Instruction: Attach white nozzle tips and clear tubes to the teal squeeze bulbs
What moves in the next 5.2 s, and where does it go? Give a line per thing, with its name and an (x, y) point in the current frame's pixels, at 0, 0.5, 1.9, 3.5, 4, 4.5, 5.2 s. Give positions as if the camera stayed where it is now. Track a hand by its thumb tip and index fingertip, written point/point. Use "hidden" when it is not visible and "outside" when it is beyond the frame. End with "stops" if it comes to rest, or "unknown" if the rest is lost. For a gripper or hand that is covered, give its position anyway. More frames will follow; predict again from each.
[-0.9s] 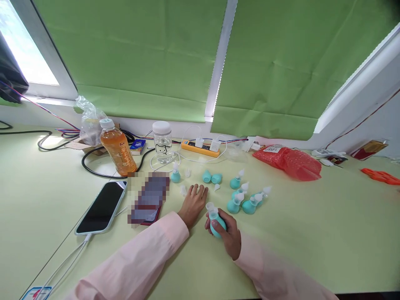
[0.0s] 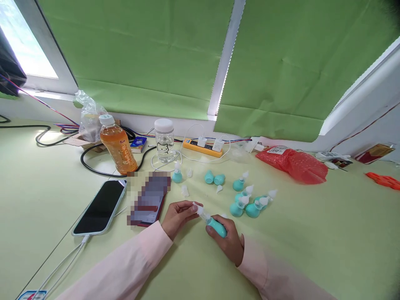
teal squeeze bulb: (217, 227) (217, 230) (222, 231) hidden (197, 174) stops
white nozzle tip: (199, 210) (200, 213) (206, 214) hidden (199, 164) (199, 164) (198, 158)
left hand: (199, 208)/(200, 206) (199, 211)/(199, 209) (208, 217)/(210, 213) (213, 168)/(216, 161) unknown
right hand: (208, 226)/(207, 225) (206, 228)/(206, 233) (210, 229)/(210, 227) (208, 236)/(208, 238) (205, 242)/(205, 247) unknown

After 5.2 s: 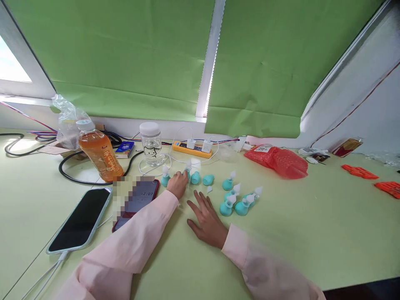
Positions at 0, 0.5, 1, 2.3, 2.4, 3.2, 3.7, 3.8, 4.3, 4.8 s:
left hand: (180, 181)/(185, 177) (178, 180)/(183, 177) (180, 184)/(183, 185) (183, 222)/(190, 216) (183, 223)/(190, 216) (186, 224)/(193, 224) (187, 223)/(192, 225) (187, 223)/(192, 224) (186, 222)/(193, 222) (185, 219)/(192, 217)
right hand: (191, 221)/(188, 203) (196, 211)/(188, 211) (196, 210)/(192, 210) (195, 221)/(192, 220) stops

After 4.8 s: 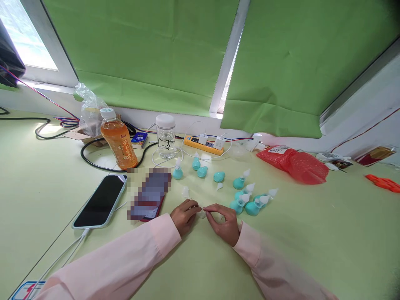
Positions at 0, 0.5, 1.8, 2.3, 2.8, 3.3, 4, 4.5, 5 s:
teal squeeze bulb: (219, 177) (219, 177) (219, 177) (219, 177) (219, 177) (219, 177) (219, 177) (216, 178) (209, 205)
clear plastic tube: (201, 213) (200, 212) (200, 212) (200, 212) (201, 213) (201, 214) (200, 214) (200, 214) (194, 203)
left hand: (196, 212)/(203, 211) (199, 214)/(201, 214) (198, 216)/(202, 215) (199, 216)/(202, 216) (198, 215)/(202, 214) (199, 217)/(202, 215) (198, 218)/(204, 213) (198, 216)/(203, 211) (193, 206)/(199, 200)
right hand: (208, 213)/(203, 212) (203, 219)/(200, 215) (204, 219)/(200, 215) (204, 217)/(202, 219) (204, 217)/(200, 217) (214, 207)/(207, 203) (208, 191)/(211, 174) (208, 190)/(210, 182) (209, 214)/(213, 219)

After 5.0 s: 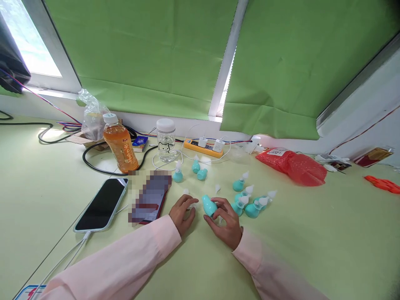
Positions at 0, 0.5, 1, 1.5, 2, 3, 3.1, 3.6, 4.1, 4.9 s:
teal squeeze bulb: (209, 207) (212, 209) (212, 211) (213, 212) (215, 211) (216, 217) stops
clear plastic tube: (194, 206) (194, 208) (193, 206) (194, 205) (197, 208) (198, 215) (198, 216) (197, 217) (197, 217) (199, 214)
left hand: (194, 209)/(199, 202) (195, 213)/(199, 204) (194, 208)/(198, 202) (196, 209)/(196, 204) (198, 210)/(195, 204) (202, 214)/(203, 213) (202, 216)/(202, 214) (202, 220)/(199, 214) (201, 221)/(201, 217) (197, 213)/(200, 202)
right hand: (209, 216)/(213, 221) (212, 216)/(216, 204) (212, 219)/(217, 208) (213, 220)/(215, 208) (214, 221)/(216, 209) (212, 222)/(213, 212) (210, 223)/(212, 214) (208, 223)/(210, 213) (209, 226)/(210, 211) (208, 221)/(212, 211)

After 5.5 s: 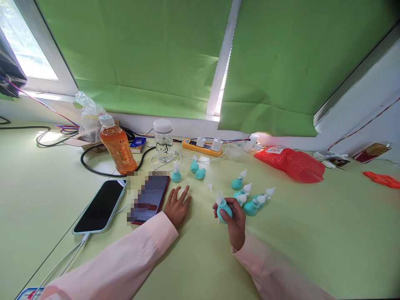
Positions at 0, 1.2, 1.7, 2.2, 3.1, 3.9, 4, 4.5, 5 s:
teal squeeze bulb: (224, 212) (223, 217) (221, 221) (220, 221) (218, 223) (217, 222) (217, 223) (217, 224) (205, 181)
white nozzle tip: hidden hidden (197, 206) (197, 206) (196, 209) (197, 207) (197, 208) (202, 208) (208, 170)
clear plastic tube: (220, 199) (220, 204) (205, 212) (205, 212) (204, 215) (204, 214) (204, 215) (209, 216) (212, 194)
left hand: (185, 202)/(191, 199) (219, 228)/(220, 225) (195, 202)/(199, 200) (200, 210)/(202, 204) (202, 213)/(203, 210) (202, 208)/(204, 217) (202, 209)/(205, 218) (208, 215)/(211, 214) (212, 175)/(211, 167)
right hand: (221, 211)/(221, 205) (222, 216)/(220, 209) (214, 222)/(213, 215) (213, 221)/(211, 216) (210, 223)/(210, 217) (208, 222)/(207, 219) (208, 223)/(207, 221) (209, 225)/(210, 221) (207, 231)/(206, 226)

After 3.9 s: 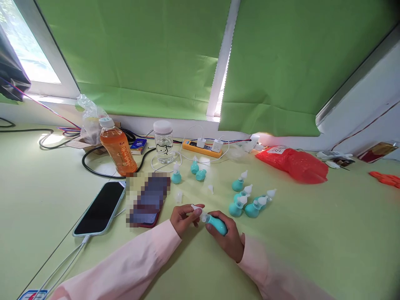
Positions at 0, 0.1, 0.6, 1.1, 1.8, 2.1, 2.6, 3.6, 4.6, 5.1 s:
teal squeeze bulb: (217, 224) (217, 226) (217, 227) (205, 183) (214, 177) stops
white nozzle tip: (197, 209) (197, 210) (202, 210) (208, 172) (218, 167) stops
clear plastic tube: (204, 217) (204, 217) (208, 219) (212, 195) (216, 171) stops
clear plastic tube: (179, 197) (179, 197) (179, 197) hidden hidden hidden (192, 195) (197, 208) (199, 210) (200, 209)
left hand: (201, 210)/(204, 219) (202, 211)/(204, 221) (208, 217)/(211, 217) (212, 176)/(211, 168) (201, 185)/(206, 176) (179, 204)/(186, 196) (197, 200)/(200, 194) (198, 208)/(198, 202) (199, 213)/(198, 206) (200, 215)/(198, 206)
right hand: (208, 225)/(207, 221) (207, 225)/(207, 223) (209, 228)/(210, 223) (207, 234)/(206, 228) (206, 224)/(202, 208) (194, 222)/(189, 208) (196, 216)/(193, 213) (201, 215)/(200, 213) (202, 212)/(200, 212) (201, 212)/(202, 212)

